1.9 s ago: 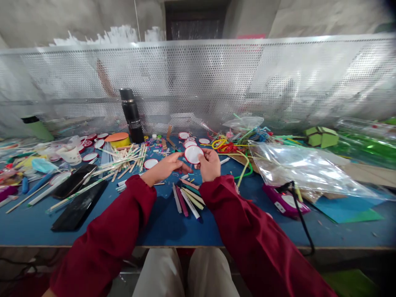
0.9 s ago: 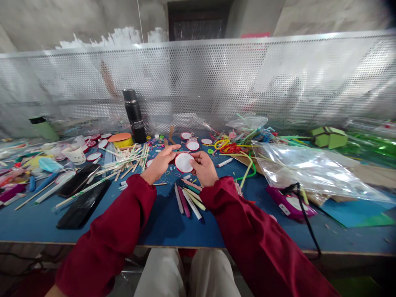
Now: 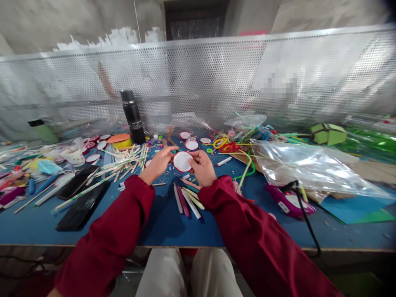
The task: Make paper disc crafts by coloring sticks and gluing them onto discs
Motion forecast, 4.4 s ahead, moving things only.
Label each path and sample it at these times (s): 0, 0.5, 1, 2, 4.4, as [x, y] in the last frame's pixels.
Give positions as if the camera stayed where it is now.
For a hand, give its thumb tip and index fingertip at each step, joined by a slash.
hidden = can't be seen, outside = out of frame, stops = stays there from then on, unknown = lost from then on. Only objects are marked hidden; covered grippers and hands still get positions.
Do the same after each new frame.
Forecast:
white disc with red rim: [183, 162] [194, 152] [192, 155] [189, 156] [183, 162]
left hand: [175, 157]/[180, 149] [161, 150]/[162, 146] [172, 169]/[173, 167] [175, 172]/[175, 172] unknown
right hand: [188, 159]/[189, 157] [197, 151]/[201, 150] [196, 153]/[200, 152] [195, 155]/[197, 152] [188, 161]/[188, 157]

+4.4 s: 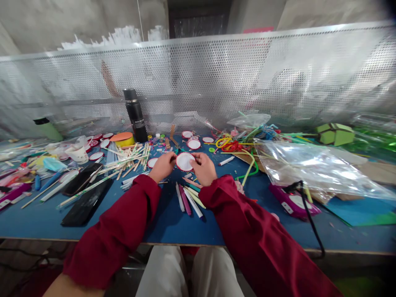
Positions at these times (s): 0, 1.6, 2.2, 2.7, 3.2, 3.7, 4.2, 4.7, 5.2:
white disc with red rim: [186, 161] [180, 168] [181, 165] [185, 161] [183, 163] [183, 163] [181, 165] [182, 164] [196, 152]
right hand: [190, 160]/[190, 156] [183, 165]/[185, 162] [183, 163]/[188, 162] [186, 158]/[190, 159] [185, 160]/[188, 159] [187, 159]/[189, 160] [185, 163]/[188, 159] [183, 163]/[183, 154] [199, 151]/[205, 147]

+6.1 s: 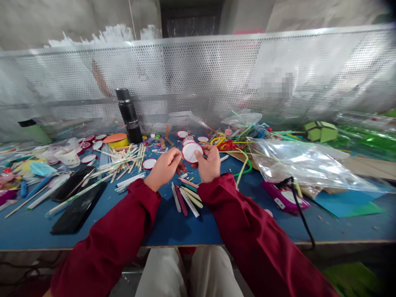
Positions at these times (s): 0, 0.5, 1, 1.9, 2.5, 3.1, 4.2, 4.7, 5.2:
white disc with red rim: [192, 153] [179, 163] [178, 166] [182, 161] [178, 159] [174, 163] [180, 156] stops
left hand: [183, 155]/[181, 160] [170, 142]/[173, 140] [168, 142]/[171, 136] [171, 153]/[173, 157] [174, 154]/[175, 155] [175, 154]/[172, 156] [184, 169]/[182, 145] [182, 167]/[182, 146] [181, 167]/[182, 147]
right hand: [195, 150]/[202, 147] [180, 160]/[187, 154] [179, 163]/[184, 157] [183, 159]/[189, 154] [183, 156]/[184, 153] [180, 160]/[180, 157] [186, 155]/[187, 151] stops

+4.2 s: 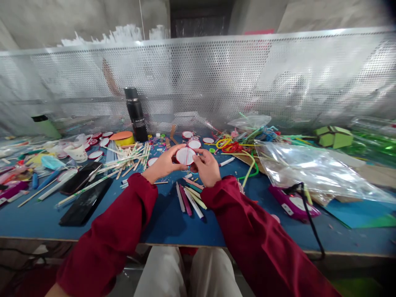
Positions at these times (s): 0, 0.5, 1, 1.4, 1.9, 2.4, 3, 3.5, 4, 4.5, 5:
white disc with red rim: [186, 156] [185, 156] [185, 157] [185, 157] [185, 157] [183, 159] [183, 160] [184, 160] [185, 160] [184, 161] [183, 164]
left hand: [189, 170]/[188, 146] [187, 167]/[188, 146] [186, 167]/[187, 147] [185, 167]/[187, 148] [187, 168]/[187, 147] [186, 160]/[181, 151] [179, 151]/[182, 152] [185, 158]/[181, 156] [182, 155]/[182, 153] [182, 149]/[183, 151] [179, 152]/[179, 154]
right hand: [192, 155]/[193, 151] [192, 155]/[192, 151] [192, 155]/[192, 152] [191, 155]/[192, 152] [191, 155]/[192, 152] [189, 158]/[188, 153] [190, 159]/[190, 157] [190, 159]/[191, 158] [190, 159]/[191, 157] [191, 159]/[190, 157] [189, 160]/[187, 159]

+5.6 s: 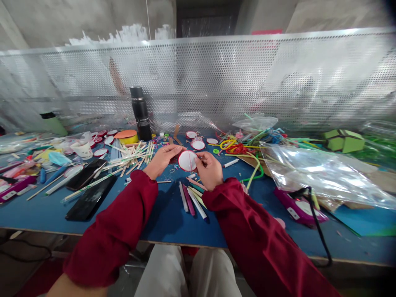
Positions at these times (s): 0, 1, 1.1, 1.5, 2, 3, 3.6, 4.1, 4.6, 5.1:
left hand: [184, 148]/[186, 150] [185, 151]/[185, 152] [184, 149]/[185, 152] [188, 170]/[190, 142] [187, 167]/[189, 143] [184, 162]/[189, 151] [185, 165]/[188, 149] [184, 147]/[186, 148] [185, 152]/[186, 150] [185, 155]/[184, 154]
right hand: [195, 159]/[194, 157] [182, 170]/[185, 152] [182, 170]/[185, 151] [186, 164]/[192, 146] [190, 162]/[191, 147] [198, 157]/[191, 153] [199, 160]/[191, 150] [191, 160]/[197, 170] [189, 162]/[191, 165] [188, 160]/[189, 158]

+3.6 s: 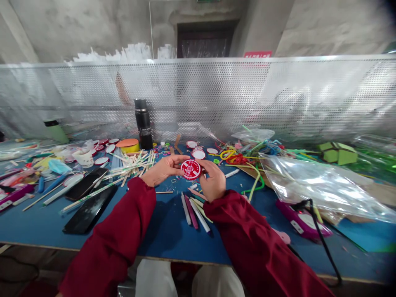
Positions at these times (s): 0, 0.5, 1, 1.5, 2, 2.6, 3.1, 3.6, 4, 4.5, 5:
white disc with red rim: [191, 169] [190, 169] [187, 172] [184, 173] [171, 184] [172, 184] [171, 187] [170, 185] [160, 203] [161, 210] [161, 210]
thin red rubber band: hidden [191, 169] [188, 172] [186, 173] [173, 184] [173, 184] [172, 187] [171, 185] [162, 203] [162, 210] [162, 210]
left hand: [187, 175]/[190, 159] [186, 158]/[188, 158] [187, 162]/[187, 161] [187, 165]/[186, 164] [176, 176]/[175, 179] [175, 173]/[174, 177] [169, 181]/[173, 181] [167, 178]/[172, 178] [159, 193]/[162, 191] [161, 170]/[162, 170] [163, 167]/[163, 168]
right hand: [201, 171]/[193, 161] [193, 170]/[198, 180] [190, 172]/[192, 175] [190, 171]/[190, 168] [201, 162]/[200, 164] [201, 162]/[200, 164] [200, 164]/[198, 166] [199, 165]/[197, 167] [199, 165]/[197, 167] [200, 165]/[198, 166] [202, 163]/[200, 164]

